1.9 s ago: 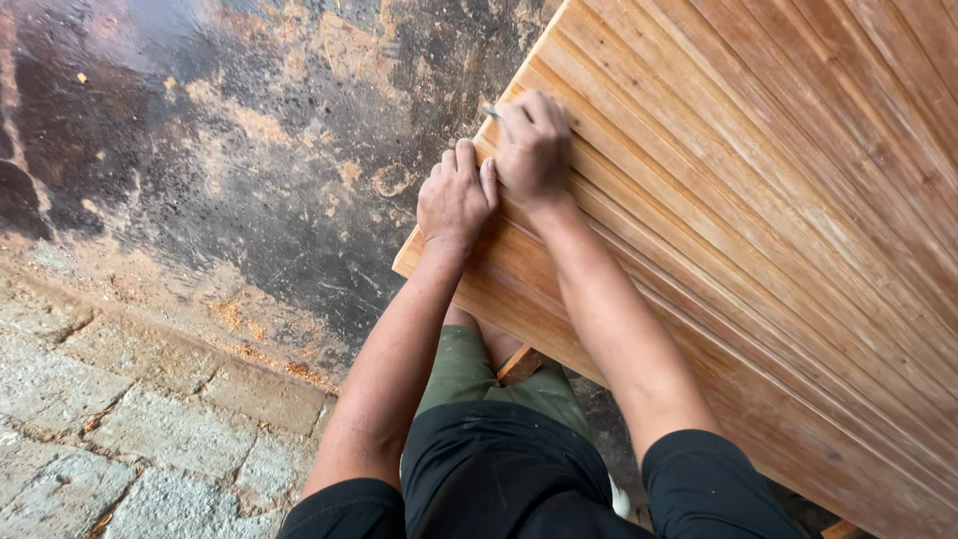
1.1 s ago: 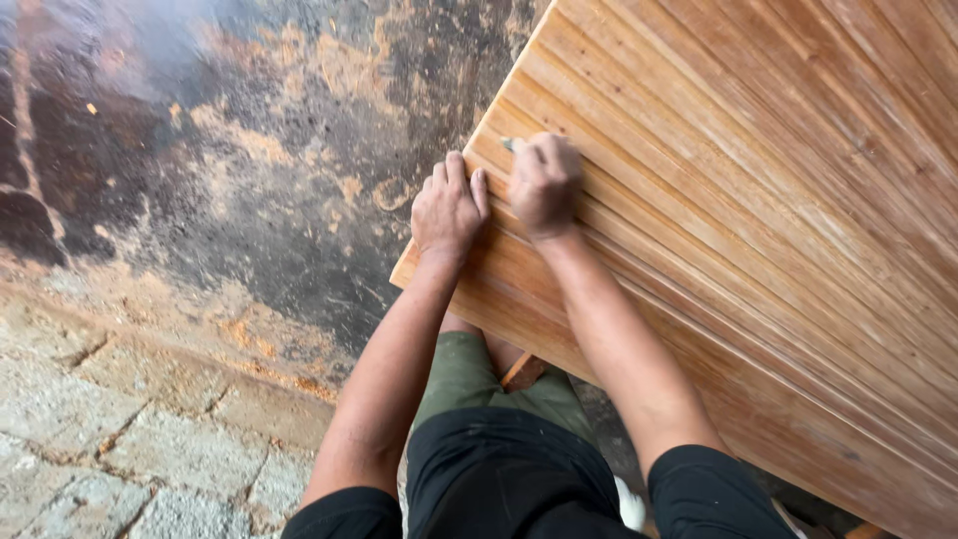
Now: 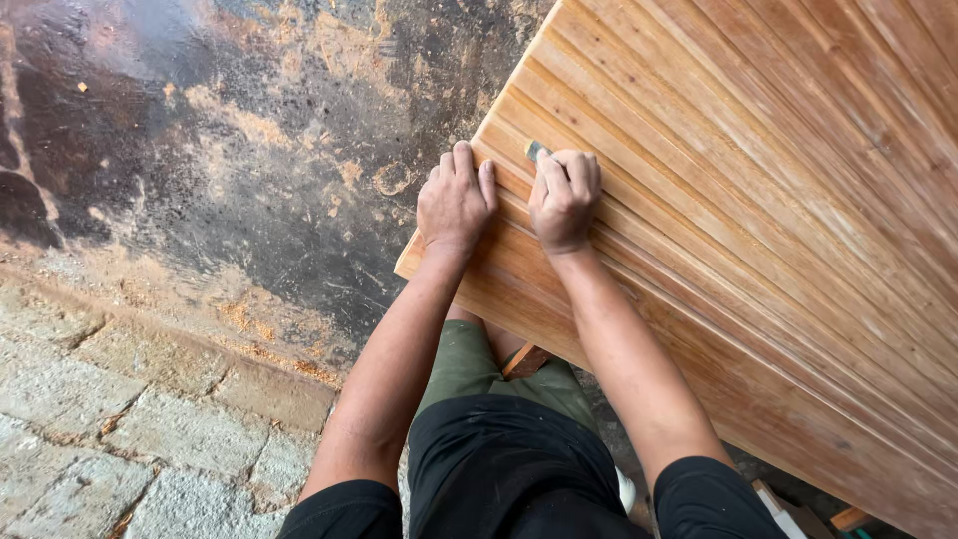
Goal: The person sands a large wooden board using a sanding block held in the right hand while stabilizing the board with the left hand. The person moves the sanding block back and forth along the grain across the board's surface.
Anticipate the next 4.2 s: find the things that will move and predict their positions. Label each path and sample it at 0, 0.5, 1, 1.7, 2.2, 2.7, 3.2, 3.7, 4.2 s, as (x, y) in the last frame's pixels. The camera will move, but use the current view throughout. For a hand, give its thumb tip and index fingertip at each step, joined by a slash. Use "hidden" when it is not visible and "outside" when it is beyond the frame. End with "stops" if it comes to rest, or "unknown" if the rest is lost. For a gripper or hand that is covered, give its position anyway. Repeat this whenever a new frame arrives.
folded gray sandpaper: (534, 151) (645, 229) (564, 169) (563, 170) (556, 165) (583, 184) (565, 169) (603, 195) (553, 160)
right hand: (527, 133)/(525, 135) (652, 221)/(646, 224) (581, 174)/(573, 169) (578, 172)/(576, 179) (580, 186)/(579, 181) (578, 181)/(576, 178) (571, 157)/(563, 164) (604, 193)/(600, 191) (573, 174)/(571, 169)

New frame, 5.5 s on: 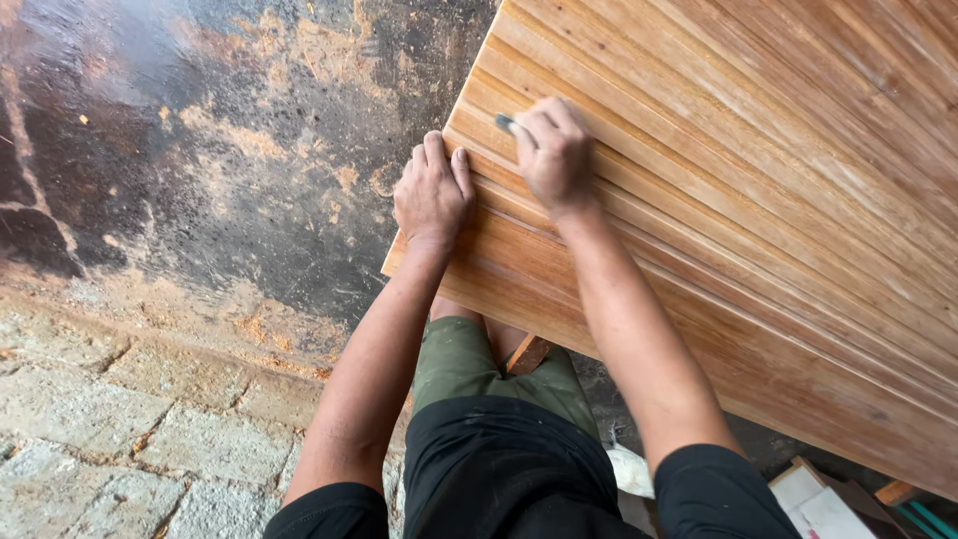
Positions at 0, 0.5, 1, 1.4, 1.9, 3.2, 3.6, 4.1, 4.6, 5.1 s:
folded gray sandpaper: (504, 123) (470, 108) (481, 114) (653, 212) (621, 195) (699, 238) (632, 206) (694, 238) (884, 358) (597, 325)
left hand: (461, 150)/(438, 144) (460, 150)/(436, 143) (455, 150)/(432, 142) (450, 149)/(428, 140) (443, 147)/(420, 139) (429, 141)/(405, 138) (421, 131)/(392, 126) (414, 118)/(385, 122) (422, 123)/(379, 103) (492, 221)/(480, 183)
right hand: (504, 108)/(505, 113) (488, 107)/(489, 118) (501, 117)/(504, 125) (661, 203)/(662, 214) (631, 193)/(631, 205) (716, 230)/(710, 240) (658, 211)/(651, 222) (709, 246)/(706, 253) (882, 364)/(885, 367) (608, 319)/(608, 315)

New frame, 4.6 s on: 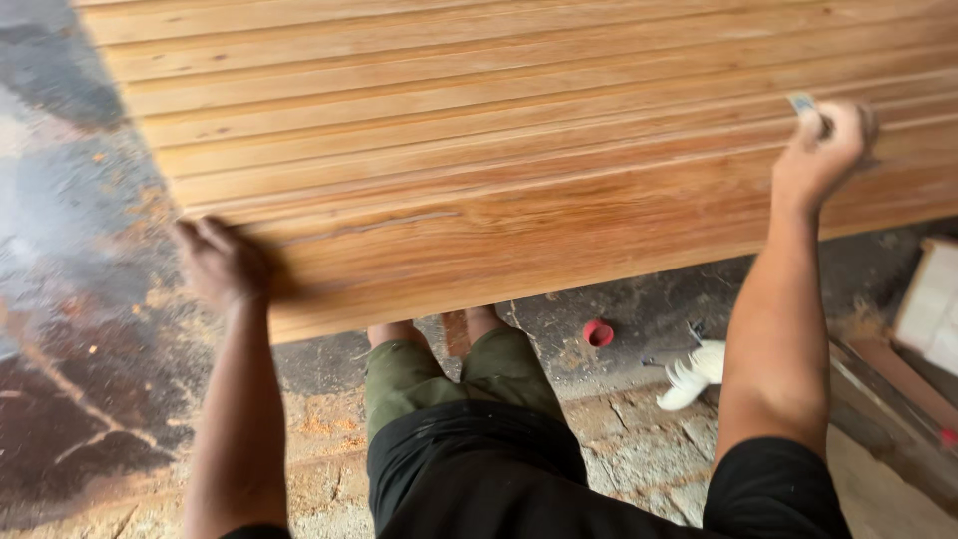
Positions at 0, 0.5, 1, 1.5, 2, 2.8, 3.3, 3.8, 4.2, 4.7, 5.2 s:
folded gray sandpaper: (805, 108) (501, 266) (342, 325) (326, 315) (276, 304) (290, 234) (308, 177) (239, 255) (233, 288) (214, 277) (270, 267)
left hand: (202, 211)/(176, 216) (318, 246)/(273, 226) (342, 331)/(344, 325) (320, 331)/(322, 324) (285, 311)/(276, 314) (255, 247)/(252, 233) (284, 201)/(295, 170) (193, 267)/(188, 241) (188, 296)/(170, 282) (214, 277)/(192, 263) (232, 262)/(225, 228)
right hand: (810, 116)/(812, 117) (503, 255)/(504, 252) (333, 315)/(334, 304) (324, 289)/(319, 282) (272, 294)/(265, 284) (295, 209)/(285, 196) (292, 140)/(290, 119) (299, 245)/(300, 230) (314, 269)/(306, 265) (290, 256)/(306, 182) (275, 268)/(259, 247)

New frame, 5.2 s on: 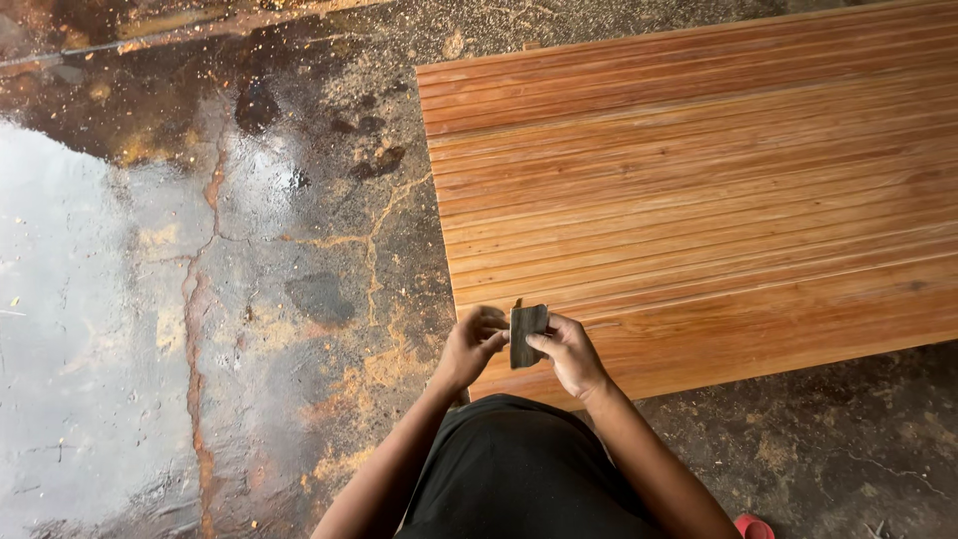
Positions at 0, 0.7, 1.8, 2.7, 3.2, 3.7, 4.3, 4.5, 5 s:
folded gray sandpaper: (527, 335) (521, 335) (524, 337) (511, 346) (509, 341) stops
left hand: (507, 331)/(501, 317) (509, 330)/(520, 335) (516, 334)/(508, 338) (512, 333)/(511, 341) (506, 325)/(511, 332) (492, 319)/(502, 338) stops
right hand: (531, 335)/(522, 324) (530, 334)/(530, 339) (539, 335)/(532, 333) (515, 341)/(515, 335) (510, 347)/(507, 341) (508, 352)/(504, 347) (516, 346)/(518, 354) stops

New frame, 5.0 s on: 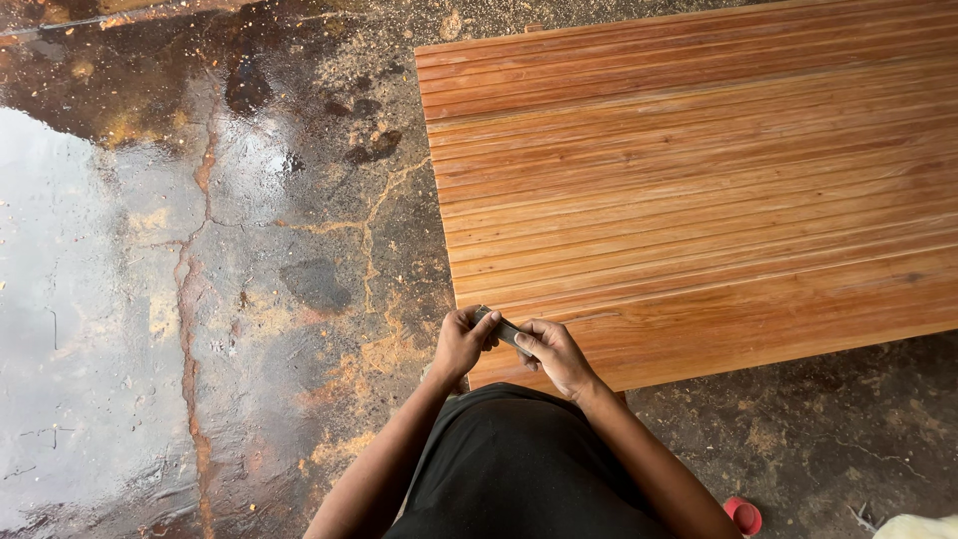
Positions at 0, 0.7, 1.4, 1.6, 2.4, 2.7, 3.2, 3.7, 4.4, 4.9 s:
folded gray sandpaper: (503, 329) (503, 359) (468, 365) (462, 361) (456, 350) (455, 342) (466, 328) (477, 303) (491, 304) (497, 310)
left hand: (498, 313)/(497, 331) (500, 354)/(491, 356) (457, 371)/(456, 368) (454, 364)/(452, 361) (451, 356)/(445, 356) (448, 349)/(441, 349) (457, 329)/(453, 330) (464, 304)/(467, 300) (484, 306)/(488, 302) (485, 313)/(493, 306)
right hand: (517, 336)/(516, 345) (511, 352)/(513, 358) (500, 372)/(503, 367) (493, 349)/(506, 329) (491, 309)/(504, 290) (466, 312)/(476, 296) (617, 286)/(637, 273) (623, 290)/(647, 279) stops

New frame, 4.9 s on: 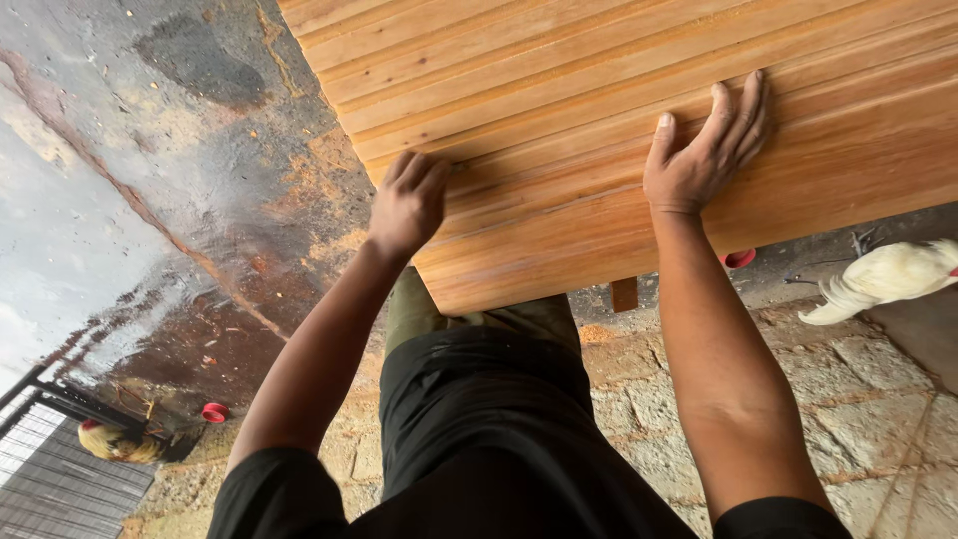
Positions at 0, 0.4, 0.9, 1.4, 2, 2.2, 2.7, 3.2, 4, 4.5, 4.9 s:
folded gray sandpaper: (457, 168) (516, 144) (543, 140) (621, 120) (371, 197) (387, 192) (394, 188) (429, 181) (472, 161) (424, 162) (385, 158)
left hand: (439, 175)/(449, 165) (503, 163)/(519, 137) (525, 159)/(541, 135) (596, 151)/(619, 116) (361, 198)/(367, 197) (375, 202)/(381, 197) (389, 199)/(394, 192) (419, 204)/(429, 187) (462, 181)/(467, 167) (421, 165)/(425, 160) (373, 167)/(375, 161)
right hand: (667, 110)/(719, 83) (667, 111)/(719, 81) (666, 112)/(718, 82) (686, 116)/(730, 82) (697, 110)/(736, 76) (699, 110)/(739, 75) stops

